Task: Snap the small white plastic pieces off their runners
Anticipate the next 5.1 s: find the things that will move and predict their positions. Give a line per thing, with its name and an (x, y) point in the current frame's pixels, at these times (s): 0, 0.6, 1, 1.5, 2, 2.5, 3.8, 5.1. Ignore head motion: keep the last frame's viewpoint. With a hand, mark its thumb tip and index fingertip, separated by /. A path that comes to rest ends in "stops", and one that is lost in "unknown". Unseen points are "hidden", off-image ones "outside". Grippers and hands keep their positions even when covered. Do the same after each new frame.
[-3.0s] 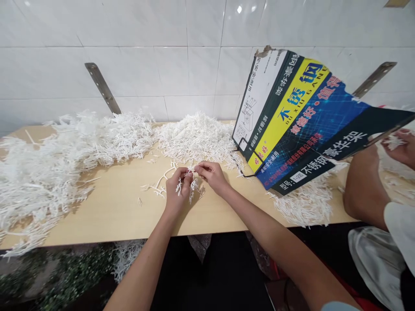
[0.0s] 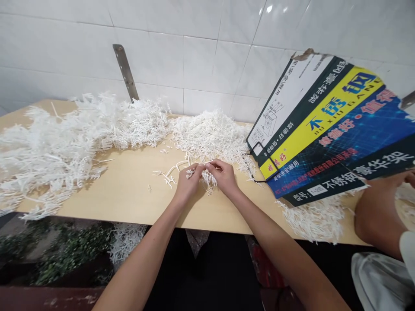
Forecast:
white plastic runner bunch: (200, 174) (195, 177) (195, 175) (191, 176) (189, 177) (193, 173) (197, 175) (201, 178)
left hand: (204, 165)/(205, 172) (208, 170)/(206, 179) (207, 166)/(205, 179) (204, 164)/(205, 175) (202, 167)/(199, 173) (205, 167)/(205, 164) (208, 169)/(209, 174) (211, 173)/(211, 179)
right hand: (206, 164)/(207, 168) (218, 156)/(215, 161) (209, 164)/(208, 165) (233, 148)/(218, 152) (211, 170)/(209, 171) (212, 164)/(208, 160) (208, 165)/(205, 165) (209, 165)/(210, 170)

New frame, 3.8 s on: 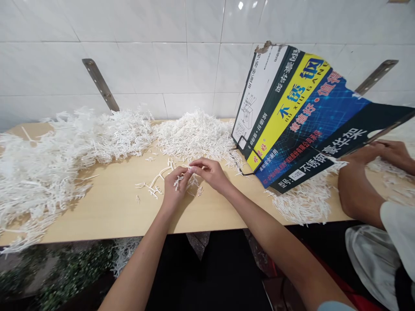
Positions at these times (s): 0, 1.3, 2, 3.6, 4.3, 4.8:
left hand: (192, 171)/(195, 175) (196, 174)/(198, 180) (191, 171)/(191, 166) (188, 170)/(189, 179) (193, 173)/(191, 180) unknown
right hand: (192, 167)/(189, 167) (193, 167)/(196, 171) (188, 190)/(189, 196) (202, 155)/(199, 159) (211, 154)/(205, 167) (197, 165)/(191, 164)

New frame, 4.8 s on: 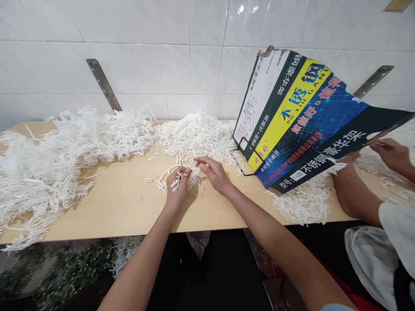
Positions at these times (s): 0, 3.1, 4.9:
right hand: (199, 165)/(193, 164) (208, 151)/(207, 161) (190, 176)/(188, 161)

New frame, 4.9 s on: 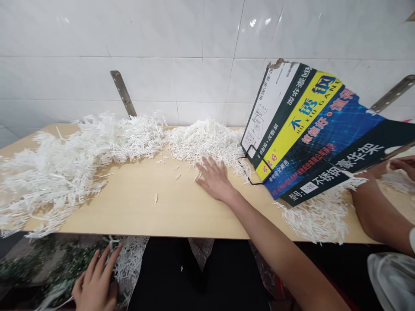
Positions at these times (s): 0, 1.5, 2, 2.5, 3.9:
white plastic runner bunch with leafy pieces: hidden hidden (166, 163) (204, 178) (229, 169)
left hand: (107, 281)/(118, 246) (102, 132)/(91, 133) (162, 152)/(168, 151) (202, 187)/(210, 186) (222, 169)/(216, 154)
right hand: (195, 180)/(194, 165) (195, 181)/(193, 181) (197, 180)/(192, 173) (199, 182)/(200, 164) unknown

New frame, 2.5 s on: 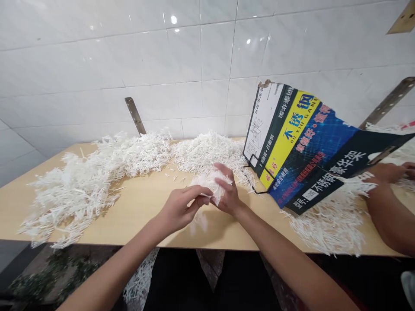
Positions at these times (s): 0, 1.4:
white plastic runner bunch with leafy pieces: (209, 188) (234, 180)
left hand: (206, 197)/(214, 196) (227, 180)/(220, 165)

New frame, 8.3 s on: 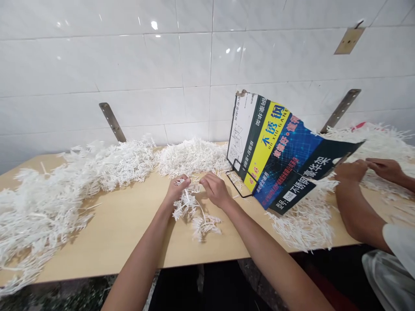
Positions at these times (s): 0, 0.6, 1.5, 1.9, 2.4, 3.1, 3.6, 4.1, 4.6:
white plastic runner bunch with leafy pieces: (193, 209) (200, 197) (195, 210) (197, 201) (183, 205) (204, 209) (203, 218) (198, 223) (199, 221)
left hand: (193, 180)/(188, 185) (196, 190)/(193, 184) (190, 176)/(189, 180) (188, 187)/(193, 171) (184, 177)/(179, 175) (202, 188)/(203, 190) (203, 186)/(199, 194) (204, 189)/(196, 197) (201, 186)/(193, 194)
right hand: (201, 180)/(199, 183) (204, 185)/(200, 181) (193, 194)/(196, 199) (205, 178)/(201, 185) (192, 194)/(190, 191) (203, 182)/(202, 183) (199, 181)/(199, 181) (207, 174)/(210, 176) (204, 178)/(205, 184)

